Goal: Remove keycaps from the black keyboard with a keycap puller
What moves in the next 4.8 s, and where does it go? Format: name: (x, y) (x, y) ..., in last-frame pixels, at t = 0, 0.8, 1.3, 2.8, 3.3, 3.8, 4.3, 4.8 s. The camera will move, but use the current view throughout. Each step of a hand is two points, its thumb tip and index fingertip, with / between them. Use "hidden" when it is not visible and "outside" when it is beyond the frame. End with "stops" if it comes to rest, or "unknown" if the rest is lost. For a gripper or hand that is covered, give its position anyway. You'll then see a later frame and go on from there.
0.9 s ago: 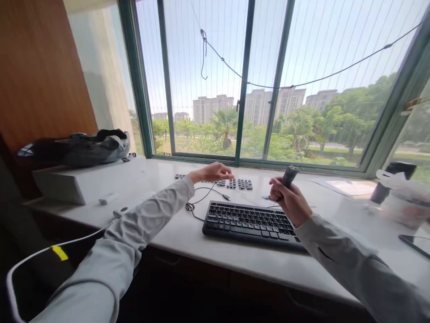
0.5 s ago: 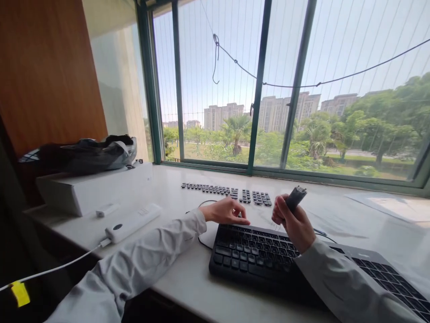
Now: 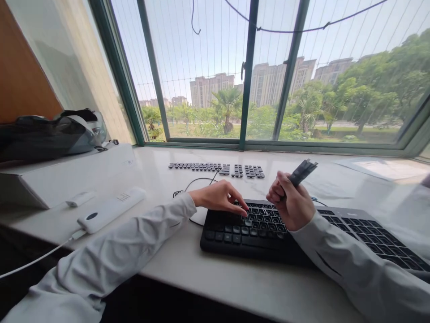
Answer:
dark gray keycap puller: (296, 179) (274, 191) (272, 191) (258, 197) (254, 203) (280, 191) (270, 180) (262, 184)
left hand: (248, 221)/(248, 214) (249, 227)/(249, 222) (250, 222)/(245, 220) (248, 227)/(242, 221) (245, 221)/(236, 218) (255, 212)/(251, 212) (247, 188)/(239, 183) (247, 188)/(241, 187)
right hand: (277, 174)/(284, 190) (259, 184)/(262, 196) (256, 184)/(259, 196) (243, 196)/(244, 208) (238, 201)/(238, 210) (258, 186)/(261, 199) (252, 184)/(253, 190) (245, 191)/(245, 196)

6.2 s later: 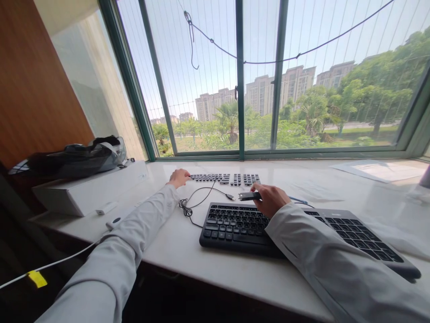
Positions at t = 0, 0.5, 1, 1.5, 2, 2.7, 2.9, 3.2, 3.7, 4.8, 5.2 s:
dark gray keycap puller: (251, 196) (250, 198) (250, 197) (250, 198) (251, 196) (268, 178) (256, 180) (243, 186) (244, 191) (245, 191) (241, 191)
left hand: (191, 179)/(190, 177) (193, 181)/(193, 179) (193, 181)/(193, 178) (193, 180)/(194, 180) (192, 177)/(193, 177) (232, 219)/(233, 216) (231, 222)/(234, 217) (232, 222)/(234, 218) (233, 222)/(233, 220) (232, 225)/(235, 221) (234, 227)/(234, 220)
right hand: (256, 196)/(252, 193) (256, 197)/(251, 195) (256, 197)/(252, 195) (256, 198)/(252, 195) (256, 197)/(252, 193) (251, 177)/(256, 182) (240, 178)/(248, 183) (228, 184)/(238, 191) (229, 189)/(236, 197) (229, 189)/(238, 196) (226, 189)/(233, 198)

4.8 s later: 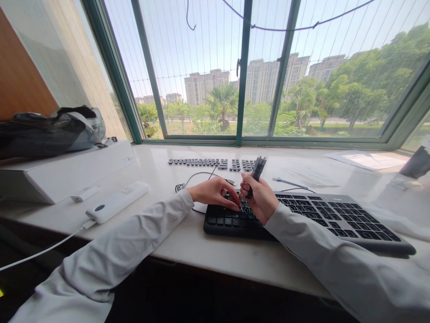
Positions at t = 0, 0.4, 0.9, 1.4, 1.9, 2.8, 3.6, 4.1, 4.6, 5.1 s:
dark gray keycap puller: (255, 175) (252, 175) (251, 176) (247, 178) (246, 184) (258, 174) (265, 164) (249, 177) (247, 178) (244, 182)
small black keycap: hidden hidden hidden hidden hidden hidden hidden (238, 177) (238, 181) (225, 164)
left hand: (239, 211)/(239, 206) (241, 213)/(239, 206) (237, 209)/(235, 204) (237, 218)/(235, 205) (237, 214)/(235, 205) (242, 211)/(242, 205) (246, 206)/(246, 202) (240, 181)/(239, 176) (240, 185)/(237, 181) (226, 169)/(225, 162)
right hand: (238, 172)/(245, 180) (236, 173)/(241, 183) (235, 174)/(240, 183) (231, 178)/(233, 184) (228, 185)/(232, 187) (240, 172)/(245, 177) (248, 163)/(255, 171) (241, 178)/(243, 183) (241, 179)/(242, 182) (244, 184)/(241, 181)

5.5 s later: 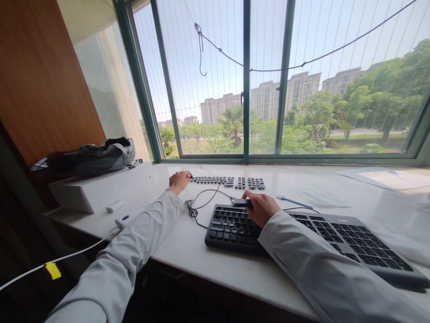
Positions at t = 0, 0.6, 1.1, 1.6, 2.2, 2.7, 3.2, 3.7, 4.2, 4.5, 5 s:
dark gray keycap puller: (243, 203) (243, 206) (242, 207) (242, 207) (242, 208) (242, 205) (255, 192) (257, 187) (245, 193) stops
left hand: (192, 179)/(192, 177) (194, 183)/(194, 181) (193, 183)/(194, 181) (192, 182)/(192, 180) (193, 182)/(195, 181) (193, 180)/(195, 178) (233, 180)/(232, 178) (236, 215)/(233, 212) (237, 218)/(237, 216) (234, 218)/(231, 218) (234, 219)/(230, 219)
right hand: (247, 205)/(244, 201) (249, 207)/(245, 203) (249, 208)/(245, 204) (249, 209)/(245, 204) (249, 208)/(245, 205) (249, 208)/(245, 203) (251, 193)/(248, 192) (240, 186)/(245, 191) (233, 189)/(238, 196) stops

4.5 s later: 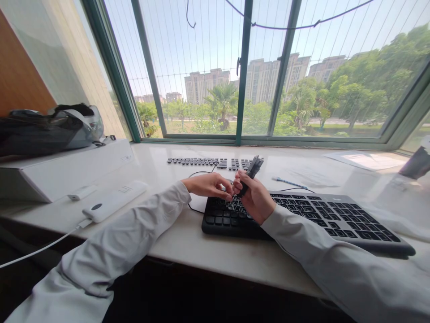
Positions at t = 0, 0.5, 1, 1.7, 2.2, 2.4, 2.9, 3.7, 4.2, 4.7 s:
dark gray keycap puller: (250, 175) (249, 175) (248, 176) (249, 176) (247, 176) (247, 176) (235, 172) (233, 174) (232, 173) (231, 180)
left hand: (233, 201)/(229, 201) (234, 202)/(228, 202) (233, 203)/(225, 202) (232, 204)/(227, 202) (233, 206)/(225, 203) (232, 207)/(225, 204) (227, 209)/(222, 203) (226, 212)/(227, 202) (223, 210)/(223, 202) (223, 214)/(227, 203)
right hand: (238, 169)/(239, 178) (236, 170)/(238, 179) (235, 172)/(238, 180) (236, 170)/(238, 181) (234, 171)/(238, 181) (234, 172)/(238, 182) (221, 173)/(228, 184) (220, 175)/(223, 188) (219, 176)/(224, 189) (218, 182)/(223, 192)

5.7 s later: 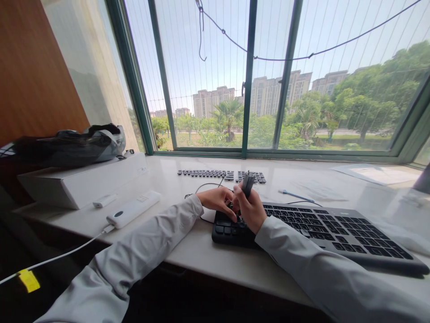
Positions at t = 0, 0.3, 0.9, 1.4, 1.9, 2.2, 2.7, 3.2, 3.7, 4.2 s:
dark gray keycap puller: (247, 188) (257, 182) (256, 182) (267, 173) (256, 178) (256, 179) (258, 178) (256, 177) (243, 185) (242, 189)
small black keycap: hidden hidden hidden hidden (239, 188) (239, 185) (240, 182) (236, 179) (191, 172) (187, 172)
left hand: (236, 223)/(235, 215) (239, 221)/(240, 216) (240, 218)/(241, 208) (244, 211)/(244, 205) (243, 194)/(236, 186) (241, 190)/(237, 182) (241, 187)/(239, 178) (238, 184)/(235, 179) (193, 173)/(191, 171) (187, 176)/(186, 174)
right hand: (235, 186)/(238, 199) (242, 180)/(249, 191) (242, 179)/(247, 187) (251, 170)/(258, 179) (238, 186)/(240, 190) (238, 186)/(242, 192) (240, 186)/(242, 189) (243, 181)/(244, 184) (247, 187)/(246, 184) (248, 194)/(248, 191)

